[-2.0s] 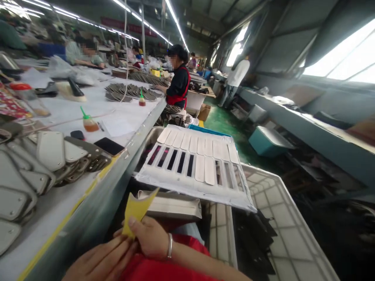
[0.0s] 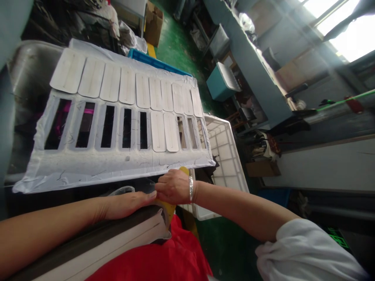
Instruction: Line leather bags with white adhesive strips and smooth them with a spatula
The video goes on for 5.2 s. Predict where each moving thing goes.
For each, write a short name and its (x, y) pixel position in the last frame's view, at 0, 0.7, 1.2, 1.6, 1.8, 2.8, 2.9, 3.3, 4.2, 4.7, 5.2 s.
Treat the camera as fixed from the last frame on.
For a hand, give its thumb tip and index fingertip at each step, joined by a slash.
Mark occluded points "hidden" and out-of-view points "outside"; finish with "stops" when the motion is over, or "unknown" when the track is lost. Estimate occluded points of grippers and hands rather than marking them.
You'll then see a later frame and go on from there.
grey and white leather bag: (105, 244) (108, 245) (107, 250) (105, 260) (84, 257) (102, 257) (99, 256) (90, 253) (98, 264) stops
yellow plastic spatula: (172, 201) (175, 180) (178, 181) (180, 178) (181, 179) (181, 178) (181, 178) (180, 177) (174, 177) (168, 172) (159, 175)
left hand: (157, 192)/(155, 213) (156, 202)/(157, 213) (157, 208)/(162, 208) (156, 222)/(154, 203) (157, 221)/(156, 211) (168, 223)/(167, 218) (167, 221)/(165, 217) (162, 221)/(162, 219) (152, 209)/(151, 217) (150, 213)/(152, 211) (143, 223)/(141, 218)
right hand: (153, 195)/(161, 192) (143, 198)/(154, 199) (145, 202)/(155, 200) (145, 192)/(156, 195) (146, 193)/(157, 196) (146, 195)/(156, 195) (144, 196)/(156, 195) (141, 196)/(154, 196) (139, 201)/(151, 199) (136, 203)/(148, 198) (124, 220)/(140, 209)

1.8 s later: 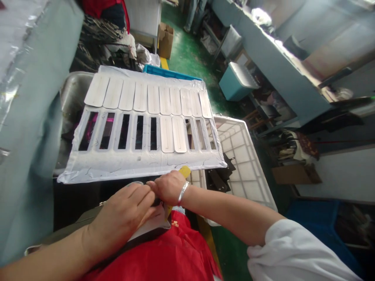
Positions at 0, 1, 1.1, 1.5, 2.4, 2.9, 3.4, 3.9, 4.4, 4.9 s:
grey and white leather bag: (94, 228) (105, 229) (104, 228) (98, 226) (104, 237) (103, 237) (104, 237) (105, 239) (107, 247) (119, 245)
yellow plastic spatula: (182, 176) (182, 175) (182, 175) (180, 174) (175, 173) (169, 168) (161, 170) (151, 173) (174, 180) (191, 217)
left hand: (155, 210)/(155, 201) (164, 212)/(165, 209) (163, 210)/(163, 209) (160, 211)/(161, 210) (151, 199)/(152, 208) (149, 202)/(153, 202) (143, 210)/(143, 207) (136, 212)/(136, 212) (147, 216)/(150, 195) (160, 215)/(170, 202)
right hand: (148, 185)/(159, 191) (147, 186)/(159, 189) (145, 187)/(158, 189) (143, 187)/(157, 190) (141, 192)/(153, 192) (138, 193)/(151, 191) (127, 205)/(143, 200) (120, 205)/(134, 202) (153, 180)/(157, 177) (190, 194)/(187, 215)

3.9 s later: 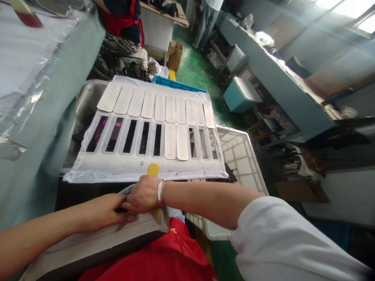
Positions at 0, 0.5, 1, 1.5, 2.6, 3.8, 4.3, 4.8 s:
grey and white leather bag: (105, 240) (107, 248) (118, 247) (96, 252) (93, 247) (99, 239) (95, 234) (89, 245)
yellow plastic spatula: (154, 178) (176, 186) (190, 226) (182, 268) (179, 242) (167, 232) (169, 217) (186, 265)
left hand: (138, 216)/(137, 216) (148, 220)/(152, 200) (160, 221)/(170, 208) (168, 241)/(164, 201) (152, 226)/(167, 203) (169, 255)/(165, 201) (170, 241)/(166, 200) (155, 254)/(162, 206)
right hand: (123, 207)/(135, 205) (156, 185)/(160, 182) (191, 202)/(186, 223) (185, 240)/(179, 251) (167, 235)/(173, 228) (164, 236)/(166, 229) (164, 226)/(166, 220) (181, 259)/(179, 240)

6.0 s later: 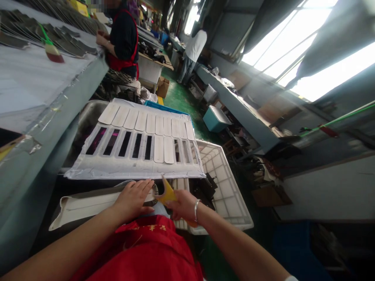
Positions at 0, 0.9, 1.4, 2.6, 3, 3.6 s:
grey and white leather bag: (103, 205) (112, 200) (115, 195) (105, 202) stops
yellow plastic spatula: (169, 196) (162, 211) (164, 196) (175, 173) (171, 169) (164, 163)
left hand: (151, 205)/(153, 182) (170, 192)/(168, 175) (170, 181)/(166, 167) (152, 204)/(153, 183) stops
right hand: (165, 202)/(164, 203) (152, 207)/(152, 219) (156, 204)/(155, 202) (171, 167)/(167, 169) unknown

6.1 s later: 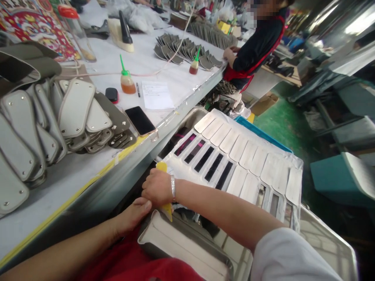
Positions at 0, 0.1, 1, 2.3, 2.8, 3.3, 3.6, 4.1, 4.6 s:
grey and white leather bag: (185, 246) (185, 246) hidden (175, 269) (175, 272) (179, 271) (180, 264) (188, 253) (191, 248)
yellow plastic spatula: (164, 191) (163, 190) (169, 196) outside outside outside outside outside (132, 273)
right hand: (140, 204)/(149, 197) (140, 205)/(148, 199) (138, 206)/(152, 201) outside outside outside/(124, 279) (129, 261)/(124, 265) (135, 269)/(125, 262) (149, 260)/(132, 261)

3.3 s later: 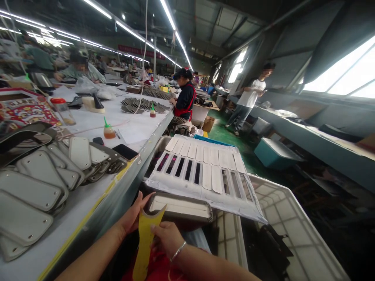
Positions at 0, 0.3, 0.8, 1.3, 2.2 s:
grey and white leather bag: (179, 211) (178, 209) (182, 204) (184, 205) (183, 209)
yellow plastic spatula: (145, 238) (140, 235) (145, 225) (153, 218) (152, 221)
left hand: (143, 192)/(156, 193) (142, 190)/(156, 191) (153, 187)/(158, 190) (157, 186)/(159, 190) (172, 197)/(169, 199)
right hand: (150, 222)/(149, 230) (149, 219)/(146, 224) (154, 210)/(147, 220) (160, 205)/(151, 220) (157, 215)/(154, 225)

